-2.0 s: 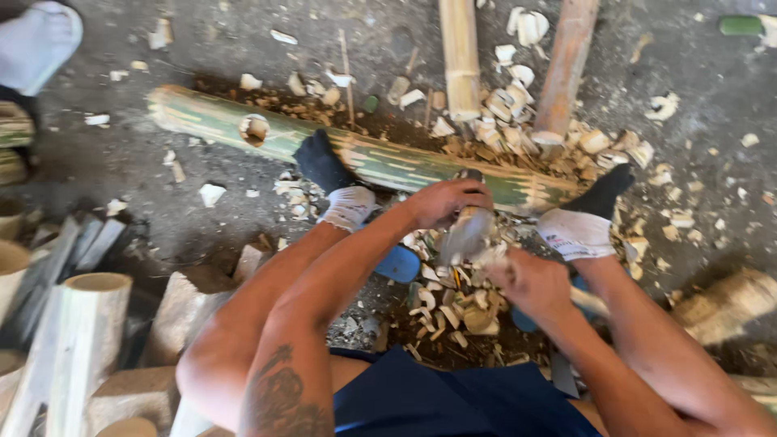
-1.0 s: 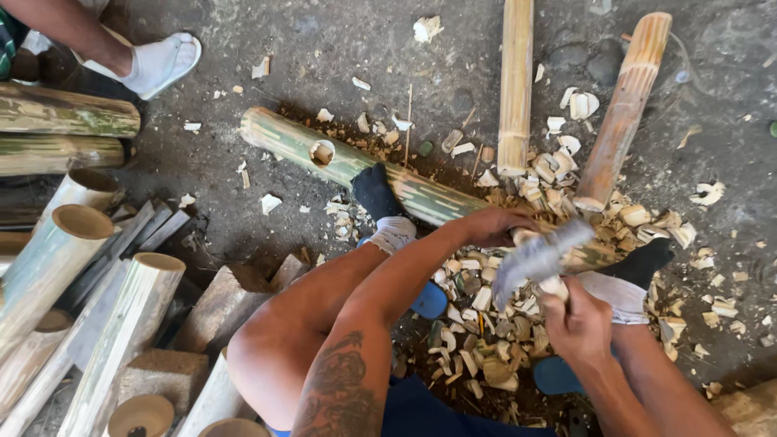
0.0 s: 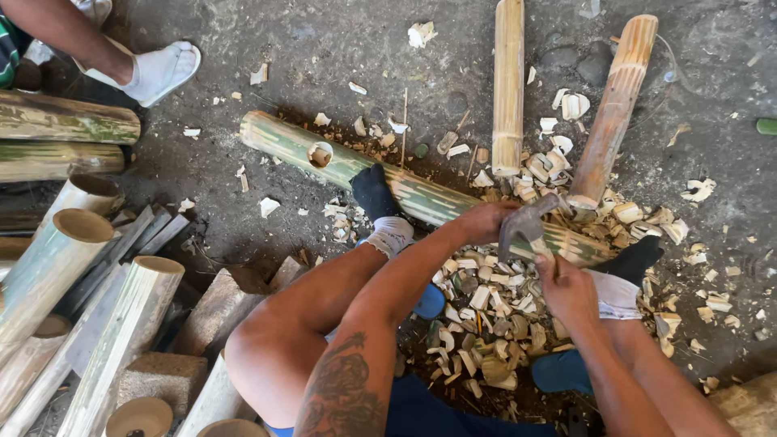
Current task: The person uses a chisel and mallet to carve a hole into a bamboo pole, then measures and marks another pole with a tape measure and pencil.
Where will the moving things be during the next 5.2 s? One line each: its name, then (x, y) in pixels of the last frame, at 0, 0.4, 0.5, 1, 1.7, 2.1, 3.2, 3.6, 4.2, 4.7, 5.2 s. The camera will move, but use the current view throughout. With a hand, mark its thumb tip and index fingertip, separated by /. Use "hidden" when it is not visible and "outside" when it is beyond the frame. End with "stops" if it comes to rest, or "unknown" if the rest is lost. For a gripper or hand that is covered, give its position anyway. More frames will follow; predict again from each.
green bamboo pole with two holes: (419, 197) (419, 197) (419, 197) (419, 197) (419, 197) (419, 197) (419, 197) (419, 197) (417, 177) (414, 182) (416, 203)
claw hammer with wooden handle: (541, 249) (540, 258) (554, 263) (574, 295) (522, 317) (536, 295) (540, 243) (519, 315) (539, 319) stops
chisel with wooden handle: (510, 218) (502, 234) (500, 256) (493, 263) (496, 255) (509, 245) (505, 208) (497, 220) hidden hidden (473, 277)
short orange-brown bamboo tube: (613, 109) (613, 109) (613, 109) (613, 109) (613, 109) (613, 109) (613, 109) (613, 109) (626, 110) (629, 109) (608, 242)
left hand: (514, 244)/(526, 222) (500, 249)/(524, 225) (493, 265)/(517, 249) (488, 280)/(512, 265) (482, 256)/(512, 248) (504, 260)/(520, 236) (511, 230)/(522, 209) (503, 232)/(491, 204) (517, 245)/(520, 219) (516, 224)/(514, 220) (552, 195)/(524, 165)
right hand: (540, 259)/(550, 260) (541, 268)/(544, 270) (548, 267)/(552, 282) (567, 302)/(566, 312) (508, 323)/(526, 319) (525, 290)/(536, 285) (536, 253)/(537, 267) (519, 320)/(522, 327) (561, 208)/(583, 201) (582, 202)/(567, 197) (508, 302)/(549, 264)

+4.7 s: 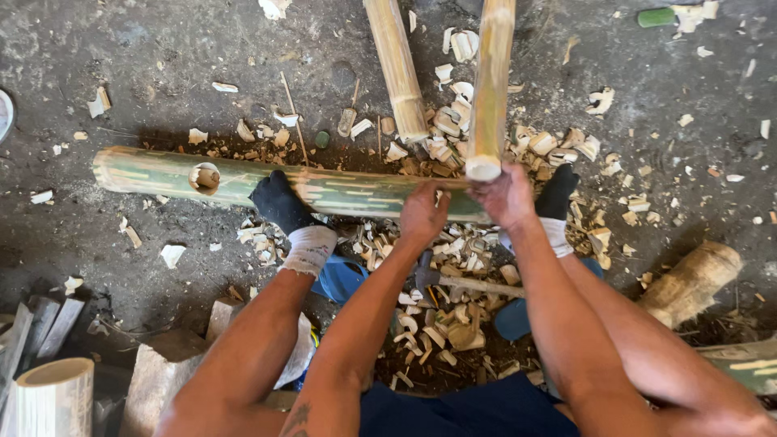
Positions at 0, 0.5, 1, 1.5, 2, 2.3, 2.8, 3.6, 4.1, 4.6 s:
green bamboo pole with two holes: (318, 191) (310, 238) stops
claw hammer with wooden handle: (476, 285) (476, 285) (468, 284) (519, 266) (552, 233) (655, 230) (585, 234) (522, 281) (555, 290) (569, 294)
short orange-brown bamboo tube: (492, 85) (469, 248) (420, 236) (447, 225) (462, 231) (462, 206) (453, 195) (462, 173) (598, 248) (481, 136)
left hand: (445, 196)/(442, 191) (462, 171)/(429, 139) (451, 191)/(412, 126) (463, 195)/(436, 116) (494, 197)/(450, 106) (491, 190)/(452, 104) (496, 195)/(456, 108) (492, 203)/(451, 109) (623, 277)/(727, 201) (482, 190)/(545, 194)
right hand: (502, 156)/(487, 152) (454, 287)/(483, 235) (469, 296)/(469, 273) (510, 268)/(511, 256) (591, 264)/(586, 244) (619, 253)/(622, 238) (609, 249)/(601, 235) (516, 287)/(516, 263) (533, 284)/(536, 275) (567, 238)/(569, 233)

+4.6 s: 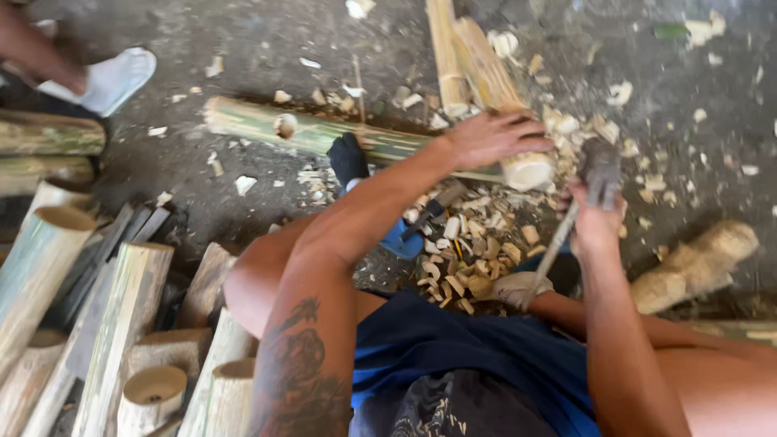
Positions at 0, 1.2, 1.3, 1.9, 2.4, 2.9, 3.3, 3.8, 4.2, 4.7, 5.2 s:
green bamboo pole with two holes: (368, 141) (390, 158) (392, 160) (393, 159) (384, 154) (378, 156) (354, 165) (368, 174) (351, 173) (384, 158) (350, 118)
claw hammer with wooden handle: (568, 225) (637, 168) (656, 143) (695, 194) (703, 193) (665, 205) (573, 226) (570, 239) stops
short orange-brown bamboo tube: (498, 97) (457, 79) stops
left hand: (498, 146)/(550, 144) (498, 220)/(512, 175) (496, 220)/(513, 175) (494, 222)/(508, 176) (492, 219)/(508, 174) (496, 224)/(511, 181) (473, 203)/(470, 185) (406, 202)/(396, 194) (383, 199)/(369, 196) (325, 164)/(340, 163) (378, 150)/(354, 130)
right hand: (568, 182)/(571, 180) (696, 230)/(674, 232) (625, 210)/(616, 215) (702, 248)/(692, 249) (747, 234)/(728, 234) (734, 234)/(702, 245) (570, 216)/(603, 212) (468, 190)/(450, 200) (428, 189)/(417, 193) (493, 146)/(488, 144) (517, 166)/(486, 174)

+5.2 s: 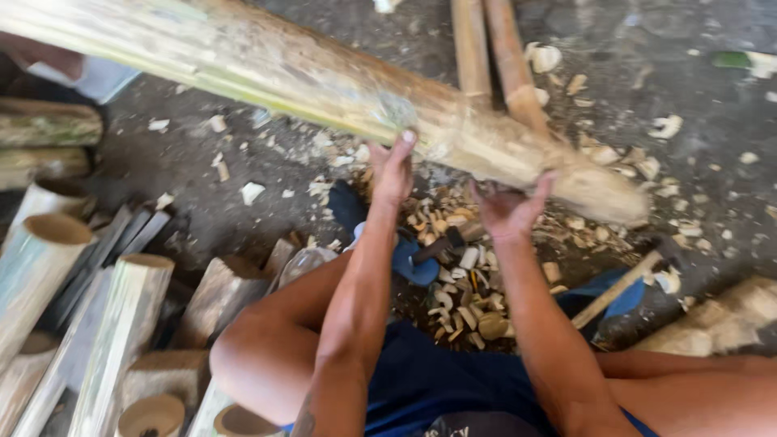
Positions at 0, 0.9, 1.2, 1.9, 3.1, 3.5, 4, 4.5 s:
green bamboo pole with two holes: (388, 109) (415, 99) (472, 112) (468, 110) (428, 102) (427, 100) (451, 138) (428, 139)
left hand: (412, 144)/(387, 117) (417, 136)/(392, 117) (405, 128)/(426, 128) (380, 137)/(417, 118) (475, 141)/(411, 110) (444, 122)/(390, 117) (380, 141)/(390, 143) (397, 121)/(382, 144)
right hand: (556, 177)/(518, 177) (604, 139)/(579, 126) (570, 129)/(619, 128) (572, 132)/(640, 109) (587, 170)/(549, 166) (608, 181)/(559, 162) (570, 194)/(562, 169) (644, 214)/(631, 201)

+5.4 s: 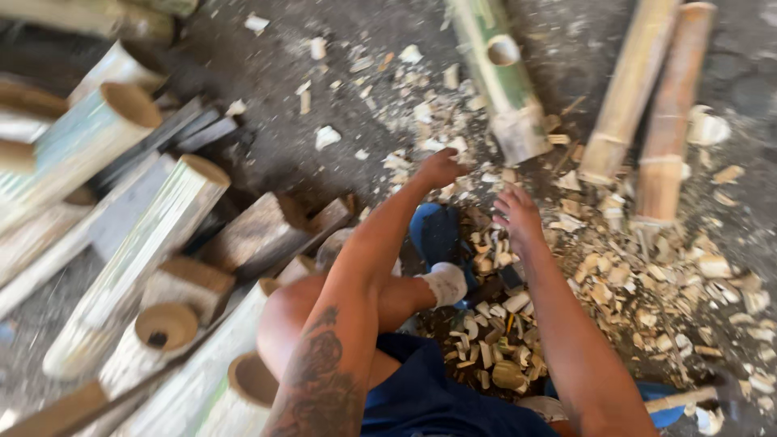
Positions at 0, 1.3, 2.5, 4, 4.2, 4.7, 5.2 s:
long scraped yellow-green bamboo pole: hidden outside outside outside outside outside (6, 281)
left hand: (470, 169)/(457, 151) (64, 251)/(63, 227) (83, 268)/(76, 250) (36, 343)/(85, 315) (15, 343)/(69, 324) (3, 327)/(39, 303) (251, 194)/(261, 167)
right hand: (506, 193)/(505, 186) (141, 273)/(120, 258) (155, 292)/(134, 265) outside outside outside (203, 91)/(202, 46)

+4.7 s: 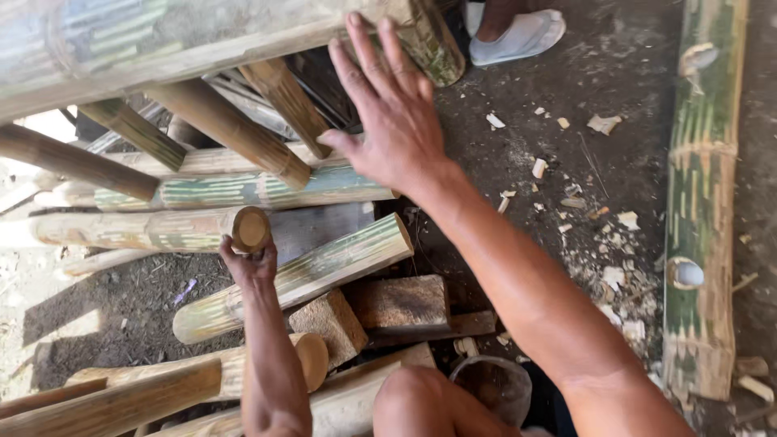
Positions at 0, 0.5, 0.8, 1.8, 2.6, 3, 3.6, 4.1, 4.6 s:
long scraped yellow-green bamboo pole: (140, 228) (323, 284) (383, 265) (357, 212) (381, 235) (583, 301) (706, 389) outside outside
left hand: (222, 234)/(246, 224) (577, 347)/(569, 298) (549, 341)/(573, 286) outside (433, 245)/(432, 248) (479, 283)/(494, 269) (576, 338)/(580, 319) outside/(659, 429) outside
right hand: (326, 137)/(341, 33) (689, 291)/(653, 200) (592, 294)/(597, 257) (534, 305)/(515, 294) (471, 218)/(465, 212) outside outside outside outside

